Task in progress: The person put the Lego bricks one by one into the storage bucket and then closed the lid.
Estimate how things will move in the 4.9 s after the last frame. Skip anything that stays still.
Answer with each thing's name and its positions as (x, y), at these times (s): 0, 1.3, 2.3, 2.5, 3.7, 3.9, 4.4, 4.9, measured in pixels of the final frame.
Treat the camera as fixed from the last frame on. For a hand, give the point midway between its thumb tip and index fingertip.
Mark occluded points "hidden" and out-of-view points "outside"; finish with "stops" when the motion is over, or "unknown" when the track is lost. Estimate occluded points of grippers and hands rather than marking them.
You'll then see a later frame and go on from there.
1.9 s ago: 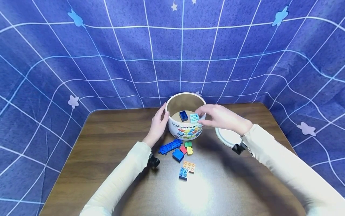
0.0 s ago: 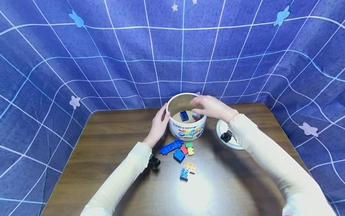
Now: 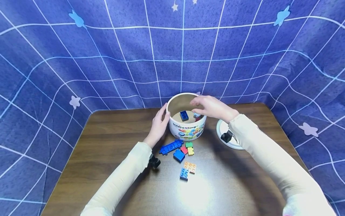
right hand: (188, 108) (193, 130) (192, 149) (192, 151) (188, 166) stops

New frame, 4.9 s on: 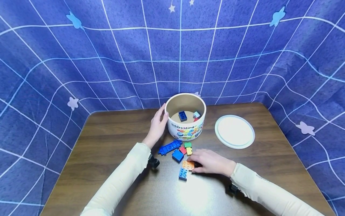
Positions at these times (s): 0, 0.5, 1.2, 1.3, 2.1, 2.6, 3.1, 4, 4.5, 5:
orange Lego brick: (189, 166) (191, 163) (194, 154) (194, 153) (193, 133) (191, 118) (188, 107) (180, 121) stops
right hand: (186, 166) (190, 163) (194, 154) (194, 153) (194, 134) (191, 119) (188, 108) (186, 105) (189, 110) (194, 120)

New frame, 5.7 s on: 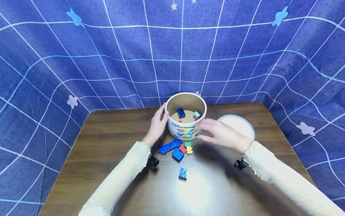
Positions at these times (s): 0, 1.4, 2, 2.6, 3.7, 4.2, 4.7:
blue Lego brick: (183, 173) (183, 173) (184, 173) (187, 172) (197, 123) (194, 109) (190, 102)
right hand: (192, 134) (180, 168) (179, 174) (184, 171) (194, 123) (193, 109) (188, 102)

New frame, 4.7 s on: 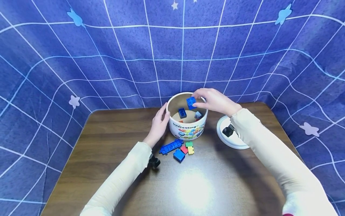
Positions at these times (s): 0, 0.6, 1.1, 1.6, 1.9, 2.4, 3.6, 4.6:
blue Lego brick: (191, 103) (188, 106) (190, 121) stops
right hand: (189, 102) (185, 102) (187, 104) (193, 109) (194, 115) (195, 126) (190, 148) (187, 152)

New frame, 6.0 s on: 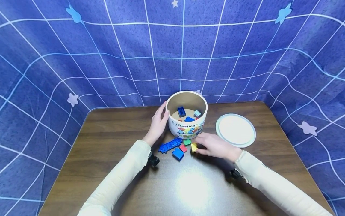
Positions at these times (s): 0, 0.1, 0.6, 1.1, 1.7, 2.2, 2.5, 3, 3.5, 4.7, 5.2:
yellow Lego brick: (194, 148) (194, 147) (194, 140) (193, 131) (191, 116) (189, 108) (188, 105) (186, 104) (184, 119) stops
right hand: (190, 148) (190, 147) (190, 141) (189, 132) (188, 118) (186, 110) (185, 107) (183, 104) (183, 105) (189, 124) (187, 137)

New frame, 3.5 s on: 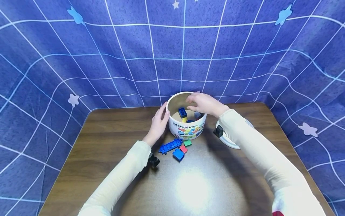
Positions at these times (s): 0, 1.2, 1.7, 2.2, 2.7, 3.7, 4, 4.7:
green Lego brick: (188, 143) (188, 143) (188, 143) (188, 143) (187, 144) (193, 147) (195, 148) (197, 144)
right hand: (183, 106) (189, 124) (188, 138) (187, 146) (185, 147) (190, 149) (193, 149) (194, 145)

